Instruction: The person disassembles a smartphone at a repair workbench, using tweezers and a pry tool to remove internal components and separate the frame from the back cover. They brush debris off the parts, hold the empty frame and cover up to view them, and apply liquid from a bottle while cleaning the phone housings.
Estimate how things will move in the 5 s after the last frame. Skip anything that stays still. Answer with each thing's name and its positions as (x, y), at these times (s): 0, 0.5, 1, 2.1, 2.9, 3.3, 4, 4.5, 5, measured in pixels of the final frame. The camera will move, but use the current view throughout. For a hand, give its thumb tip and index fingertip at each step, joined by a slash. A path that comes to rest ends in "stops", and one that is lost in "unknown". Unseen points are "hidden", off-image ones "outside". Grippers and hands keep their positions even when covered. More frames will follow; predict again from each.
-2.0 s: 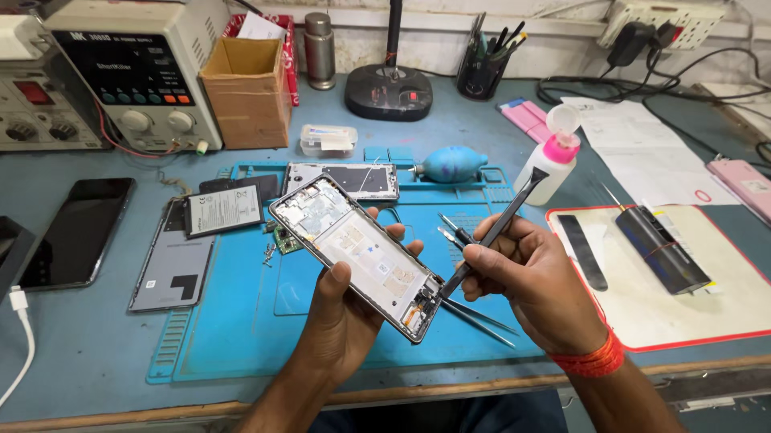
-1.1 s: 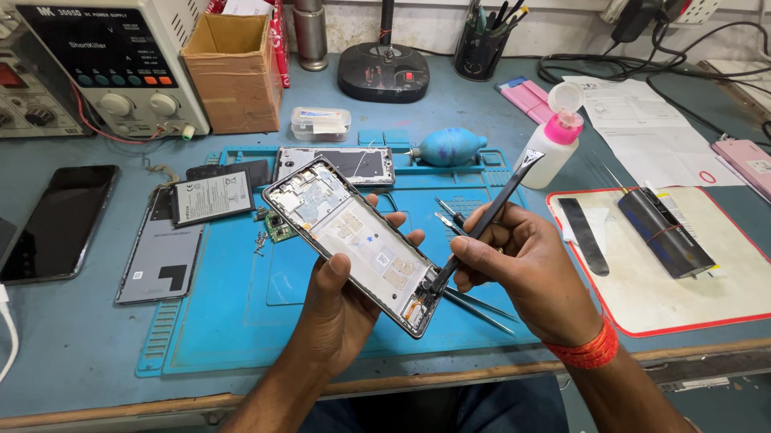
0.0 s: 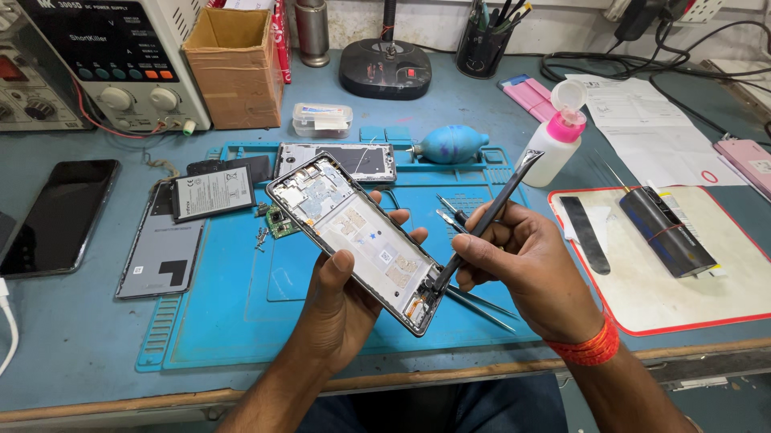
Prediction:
phone mid-frame with silver interior: (357, 244) (359, 246) (362, 245) (365, 256) (363, 272) (356, 269) (348, 268) stops
black flat pry tool: (488, 220) (523, 219) (536, 214) (552, 238) (557, 248) (572, 251) (666, 280) stops
black cleaning brush: hidden hidden hidden hidden (550, 273) (550, 273) (550, 273) (564, 234) (575, 247)
black screwdriver and thin blade tool: (458, 219) (458, 219) (458, 219) (458, 219) (458, 219) (458, 219) (500, 260) (553, 240) (547, 251)
left hand: (341, 250)/(374, 200) (345, 253)/(377, 197) (347, 252)/(380, 196) (356, 269)/(383, 206) (336, 278)/(379, 226) (327, 272)/(375, 220) (313, 272)/(369, 218) stops
right hand: (466, 240)/(471, 231) (476, 240)/(481, 231) (479, 239)/(485, 229) (486, 251)/(493, 234) (553, 257)/(565, 236) (571, 256)/(587, 243) (500, 269)/(514, 260) (545, 252)/(563, 247) (526, 245)/(543, 224)

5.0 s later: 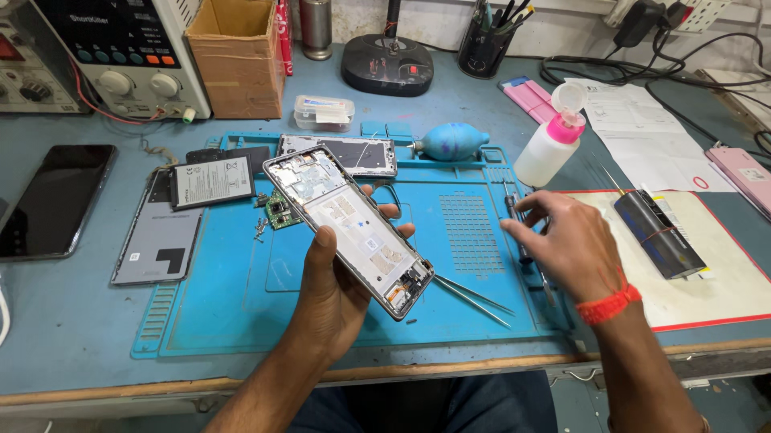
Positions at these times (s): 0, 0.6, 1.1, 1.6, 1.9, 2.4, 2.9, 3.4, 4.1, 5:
phone mid-frame with silver interior: (348, 233) (328, 232) (359, 226) (358, 278) (319, 296) (327, 285) (305, 290) stops
black cleaning brush: (546, 230) (558, 246) (576, 236) (590, 227) (577, 200) (486, 257) (499, 244) (496, 282) (580, 218) (496, 273)
black screwdriver and thin blade tool: (519, 229) (587, 177) stops
metal tweezers: (470, 297) (446, 281) (488, 282) stops
tiny phone component: hidden hidden hidden (407, 287) (407, 287) (407, 287) hidden hidden hidden (430, 317)
left hand: (319, 230)/(366, 192) (282, 226)/(346, 198) (302, 191)/(376, 185) (350, 281)/(323, 211) (308, 310)/(267, 211) (387, 322)/(372, 278) (409, 295)/(395, 283) (405, 292)/(392, 283) (420, 315)/(410, 307) (418, 329)/(429, 321)
right hand: (504, 228)/(520, 210) (446, 286)/(454, 276) (519, 224)/(531, 212) (575, 224)/(590, 222) (586, 207)/(575, 205) (478, 271)/(468, 261) (489, 259)/(478, 246) (468, 320)/(461, 286) (566, 235)/(553, 213) (463, 299)/(474, 286)

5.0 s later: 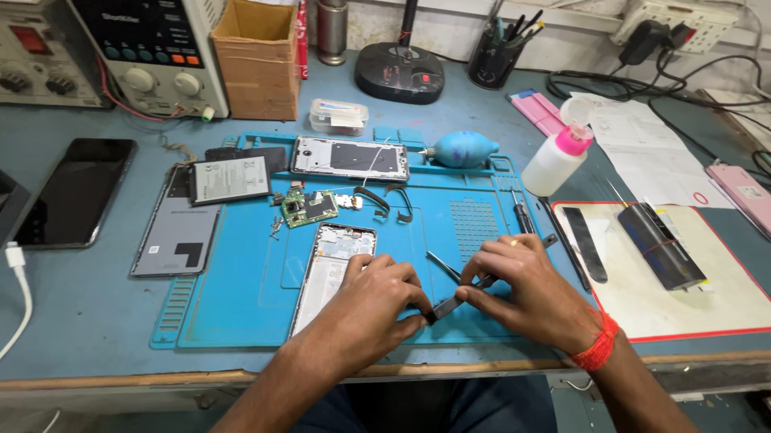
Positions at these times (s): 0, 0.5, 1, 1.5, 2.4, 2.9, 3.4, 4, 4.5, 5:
black cleaning brush: (484, 283) (479, 277) (480, 283) (474, 295) (478, 299) (484, 295) (504, 291) (489, 301) (487, 299) (509, 280)
left hand: (418, 327)/(428, 320) (417, 329)/(424, 326) (419, 330)/(426, 324) (420, 330)/(427, 322) (418, 332)/(426, 326) (419, 319)/(425, 314) (430, 329)/(427, 323) (430, 327)/(433, 327) (426, 327)/(428, 325) (436, 330)/(434, 326)
right hand: (457, 303)/(466, 293) (452, 304)/(464, 298) (453, 308)/(468, 302) (453, 310)/(470, 301) (459, 314)/(474, 306) (460, 315)/(476, 308) (482, 309)/(493, 305) (465, 318)/(478, 312) (467, 311)/(478, 306) (488, 290)/(503, 285)

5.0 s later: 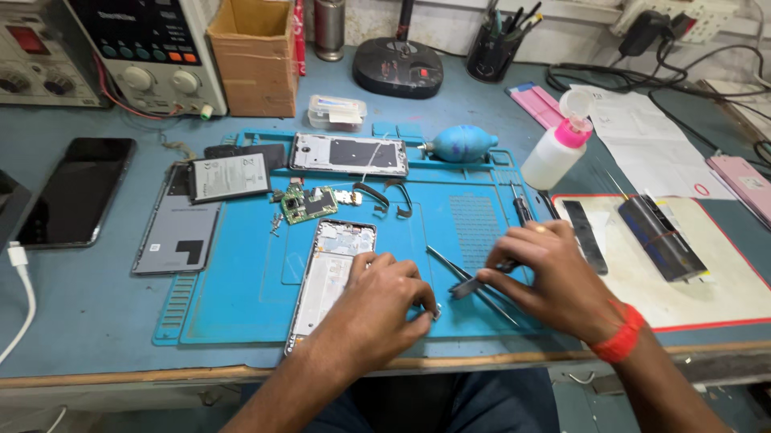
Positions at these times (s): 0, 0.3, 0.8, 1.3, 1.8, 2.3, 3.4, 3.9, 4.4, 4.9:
black cleaning brush: (500, 269) (515, 271) (518, 274) (489, 277) (484, 287) (494, 271) (528, 264) (531, 267) (539, 249) (522, 257)
tiny phone component: (435, 310) (440, 308) (445, 312) (436, 310) (438, 313) (440, 315) (445, 311) (454, 291) (446, 256) (449, 275)
left hand: (429, 319)/(427, 315) (441, 320)/(426, 309) (434, 314)/(433, 307) (427, 310)/(432, 310) (427, 309)/(429, 308) (426, 313)/(431, 310) (437, 318)/(444, 313) (453, 296)/(450, 292) (445, 266)/(446, 255) (448, 280)/(453, 268)
right hand: (480, 279)/(494, 274) (497, 281)/(509, 278) (500, 286)/(511, 280) (464, 294)/(479, 286) (462, 299)/(476, 295) (465, 292)/(478, 287) (508, 268)/(516, 268) (510, 271)/(520, 271) (516, 254)/(524, 253) (501, 258)/(513, 255)

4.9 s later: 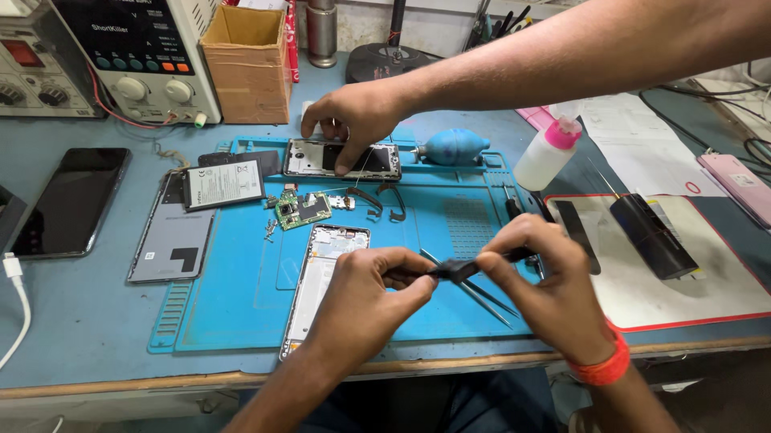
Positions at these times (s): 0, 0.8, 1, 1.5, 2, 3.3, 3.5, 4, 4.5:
black cleaning brush: (500, 259) (495, 255) (504, 253) (484, 262) (490, 254) (507, 219) (489, 234) (480, 247) (502, 235)
tiny phone component: (432, 277) (430, 259) (430, 258) (425, 266) (429, 261) hidden hidden hidden (429, 238)
left hand: (431, 282)/(436, 270) (428, 270)/(427, 267) (425, 266)/(424, 264) (427, 271)/(432, 249) (426, 274)/(426, 238) (407, 230)/(413, 225) (407, 239)/(410, 225) (413, 253)/(415, 246) (432, 246)/(424, 224)
right hand: (480, 260)/(492, 257) (477, 253)/(484, 255) (482, 250)/(489, 253) (463, 258)/(479, 258) (466, 253)/(483, 255) (475, 239)/(492, 219) (471, 239)/(474, 223) (465, 254)/(470, 241) (479, 237)/(477, 215)

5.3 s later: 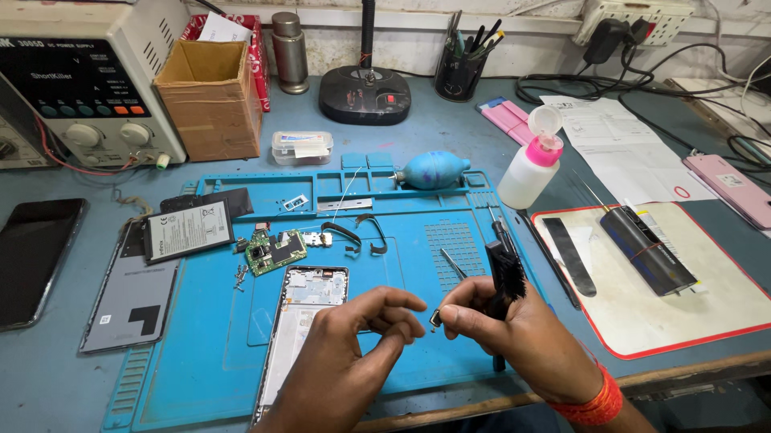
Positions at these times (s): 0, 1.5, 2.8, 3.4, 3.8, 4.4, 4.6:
black cleaning brush: (501, 301) (497, 305) (522, 336) (522, 353) (456, 328) (455, 302) (465, 285)
tiny phone component: (435, 319) (428, 320) (431, 330) (432, 328) (385, 296) hidden hidden
left hand: (405, 331)/(416, 314) (415, 326)/(414, 332) (425, 335)/(422, 319) (411, 329)/(418, 299) (385, 307)/(385, 288) (397, 245)/(402, 236) (393, 218)/(408, 217)
right hand: (448, 313)/(447, 321) (446, 318)/(442, 326) (441, 336)/(432, 326) (436, 343)/(440, 316) (425, 347)/(418, 309) (465, 320)/(446, 288) (477, 305)/(464, 276)

